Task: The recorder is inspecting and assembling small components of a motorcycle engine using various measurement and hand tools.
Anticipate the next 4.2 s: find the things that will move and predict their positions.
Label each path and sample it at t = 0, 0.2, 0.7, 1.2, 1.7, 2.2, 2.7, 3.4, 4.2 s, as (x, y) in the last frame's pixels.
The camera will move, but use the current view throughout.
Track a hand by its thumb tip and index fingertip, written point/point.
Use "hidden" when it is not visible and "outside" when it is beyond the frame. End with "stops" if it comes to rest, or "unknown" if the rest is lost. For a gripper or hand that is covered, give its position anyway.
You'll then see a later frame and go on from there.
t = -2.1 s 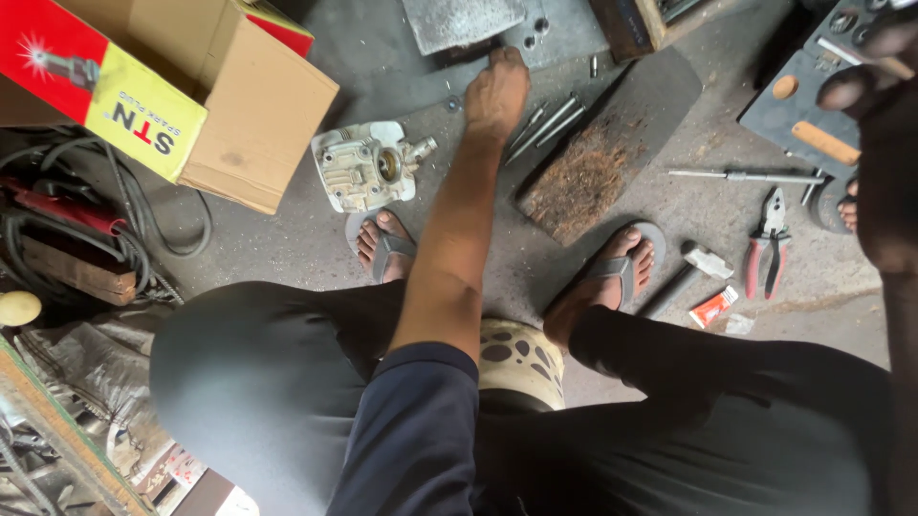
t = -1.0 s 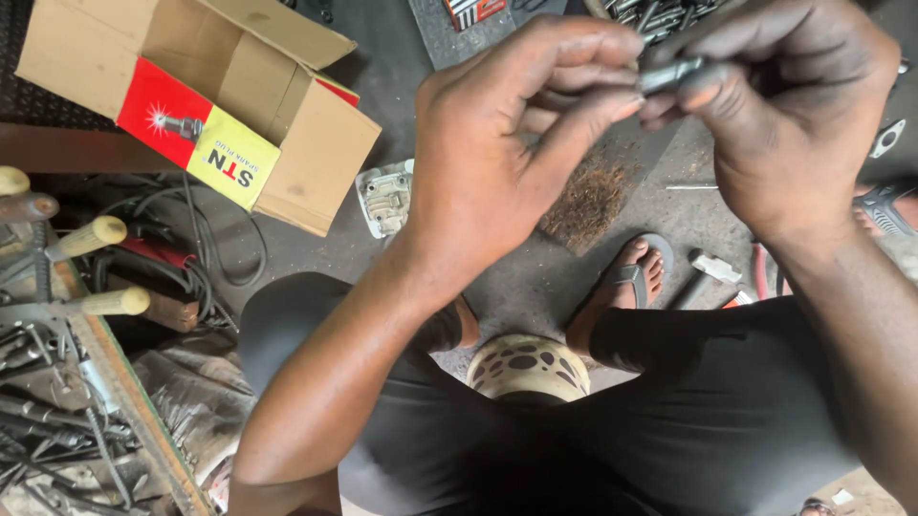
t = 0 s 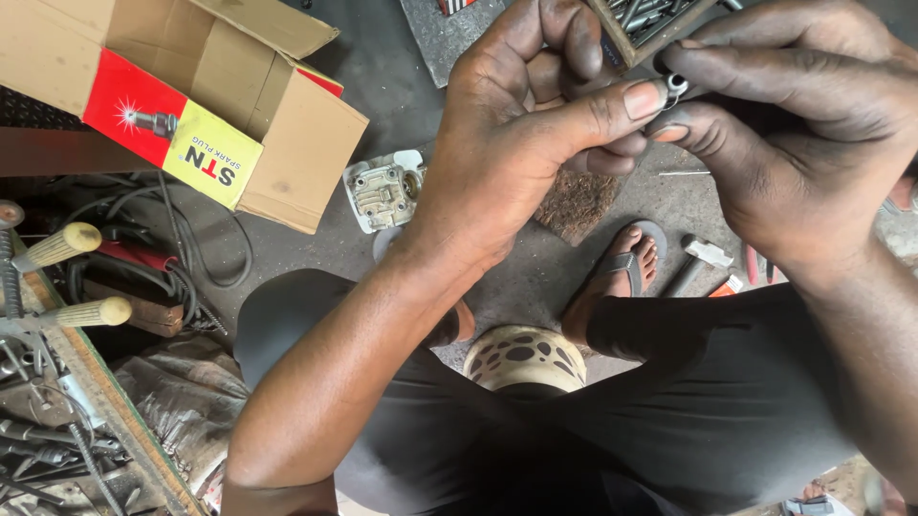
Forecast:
small metal valve guide tube: (674, 86) (674, 83) (719, 70) (724, 63) (750, 78) (742, 97) (756, 144) hidden hidden
left hand: (640, 90)/(599, 80) (636, 82)/(598, 76) (678, 108)/(682, 74) (674, 124)/(674, 78) (692, 152)/(715, 92) (670, 157)/(717, 113) (699, 202)/(738, 161) (714, 148)/(752, 109) (626, 182)/(630, 161)
right hand: (650, 127)/(683, 66) (659, 117)/(685, 64) (712, 114)/(728, 67) (741, 105)/(731, 68) (747, 126)/(779, 48) (744, 167)/(774, 102) (762, 193)/(773, 130) (765, 133)/(739, 138) (639, 182)/(643, 163)

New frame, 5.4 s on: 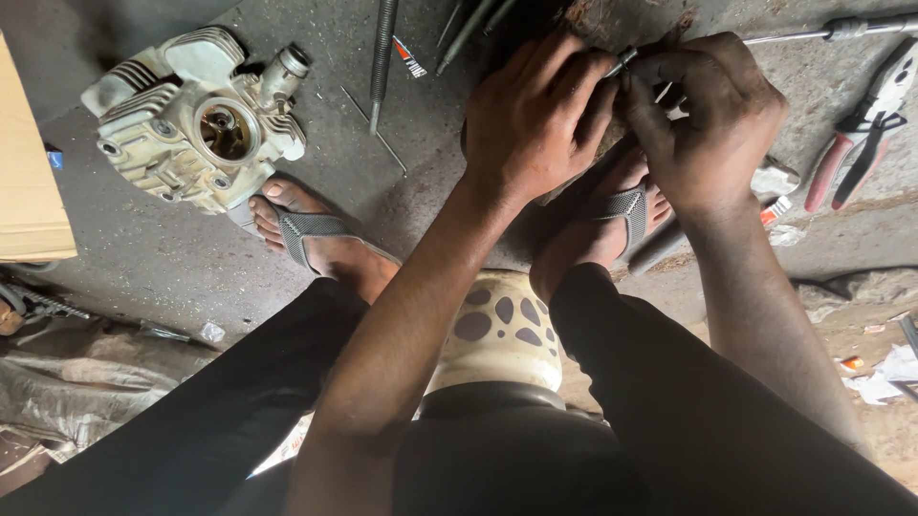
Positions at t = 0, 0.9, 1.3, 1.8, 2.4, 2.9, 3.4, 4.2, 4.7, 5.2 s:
small metal valve guide tube: (620, 63) (599, 64) (594, 54) (608, 45) (601, 38) (587, 38) hidden hidden hidden hidden
left hand: (611, 87)/(606, 58) (604, 64)/(586, 48) (583, 57)/(574, 44) (602, 42)/(593, 29) (593, 37)/(589, 27) (574, 44)/(571, 36) (574, 49)/(571, 42) (576, 63)/(572, 55) (592, 92)/(583, 86) (609, 79)/(595, 78)
right hand: (644, 76)/(650, 79) (621, 74)/(625, 64) (611, 68)/(613, 47) (618, 61)/(625, 37) (615, 57)/(618, 34) (603, 67)/(605, 39) (606, 70)/(607, 49) (610, 64)/(612, 50) (630, 107)/(625, 102) (674, 58)/(679, 60)

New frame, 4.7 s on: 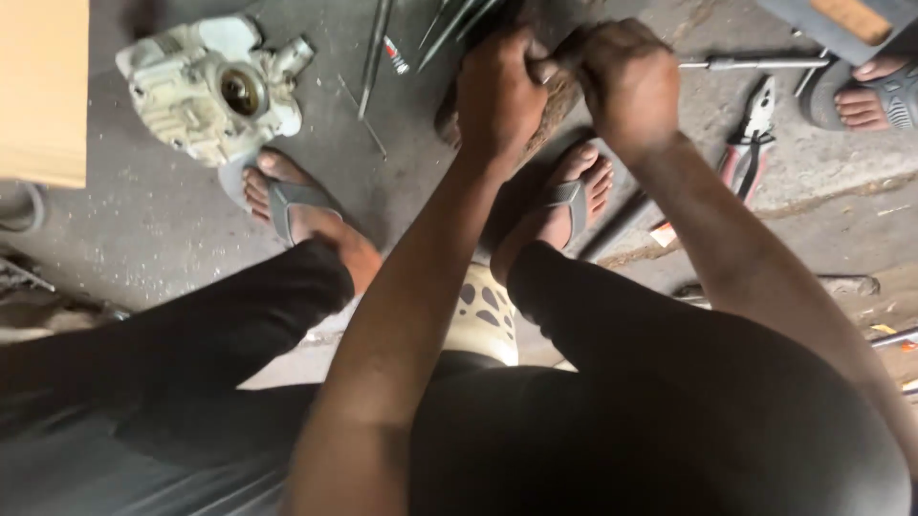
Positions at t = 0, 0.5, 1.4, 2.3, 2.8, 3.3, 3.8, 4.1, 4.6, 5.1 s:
small metal valve guide tube: hidden hidden (590, 18) outside (589, 3) (594, 6) (587, 14) (583, 23) outside outside
left hand: (544, 58)/(536, 53) (556, 46)/(545, 46) (576, 38)/(586, 3) (585, 7)/outside (581, 6)/outside (598, 10)/(581, 5) (589, 24)/(572, 6) (581, 43)/(575, 11) (618, 15)/outside (646, 17)/outside
right hand: (575, 68)/(569, 62) (609, 33)/(612, 34) (611, 34)/(610, 35) (618, 13)/(615, 9) (616, 30)/(609, 17) (604, 30)/(605, 14) (601, 42)/(608, 27) (602, 43)/(608, 23) (624, 7)/(648, 10) (618, 20)/(669, 5)

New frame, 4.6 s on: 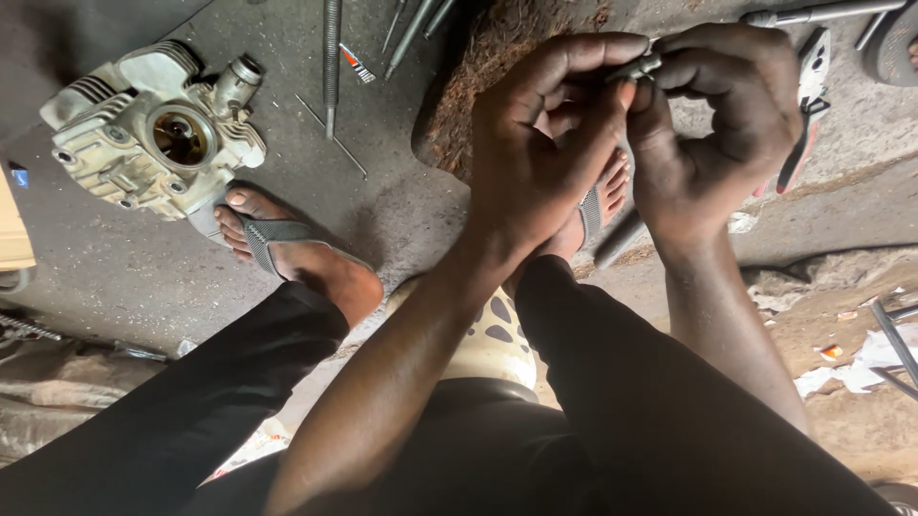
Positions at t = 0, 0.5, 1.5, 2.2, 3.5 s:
small metal valve guide tube: (635, 69) (644, 82) (539, 64) hidden (558, 93)
red-handled pliers: (808, 103) (808, 103) (777, 140) (579, 63) (617, 86)
left hand: (623, 91)/(625, 60) (661, 119)/(644, 74) (544, 73)/(539, 70) (510, 95)/(511, 57) (519, 90)/(529, 73)
right hand: (629, 82)/(653, 79) (625, 105)/(680, 86) (729, 172)/(753, 144) (549, 96)/(578, 54) (566, 131)/(583, 105)

